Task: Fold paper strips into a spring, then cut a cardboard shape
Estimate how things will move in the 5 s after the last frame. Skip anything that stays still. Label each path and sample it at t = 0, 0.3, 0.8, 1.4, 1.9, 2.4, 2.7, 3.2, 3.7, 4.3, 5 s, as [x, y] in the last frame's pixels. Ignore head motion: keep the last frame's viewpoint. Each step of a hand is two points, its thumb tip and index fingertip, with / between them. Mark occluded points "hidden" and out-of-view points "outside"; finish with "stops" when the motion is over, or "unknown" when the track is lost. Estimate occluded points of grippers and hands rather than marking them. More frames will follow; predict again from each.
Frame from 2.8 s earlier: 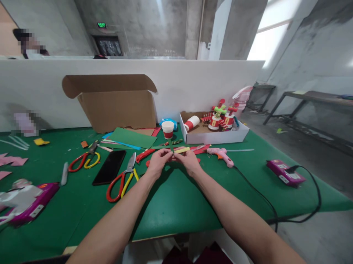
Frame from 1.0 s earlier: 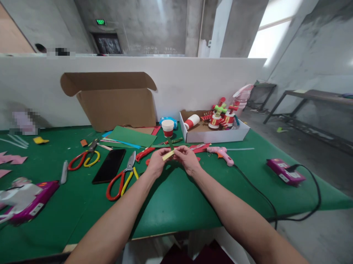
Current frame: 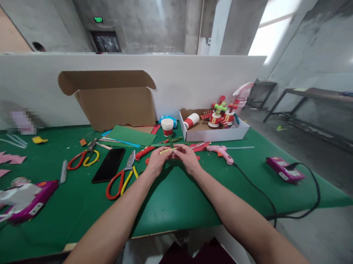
yellow and green paper strip spring: [171, 150] [172, 149] [173, 149] [173, 150] [172, 151] [172, 151] [172, 150] [177, 147] [172, 149] [169, 148] [171, 140]
left hand: [174, 150]/[171, 150] [174, 149]/[170, 149] [174, 149]/[170, 151] [175, 150]/[170, 152] [179, 154]/[174, 153] [177, 153]/[174, 155] [175, 151]/[172, 153] [173, 147]/[168, 147] [175, 149]/[172, 151] [171, 147]/[169, 150] [175, 141]/[172, 144]
right hand: [172, 150]/[173, 147] [173, 149]/[175, 147] [173, 149]/[176, 147] [173, 149]/[175, 147] [172, 152]/[173, 149] [172, 153]/[175, 151] [172, 152]/[172, 149] [174, 147]/[180, 149] [170, 151]/[175, 152] [177, 144]/[179, 151] [168, 140]/[171, 141]

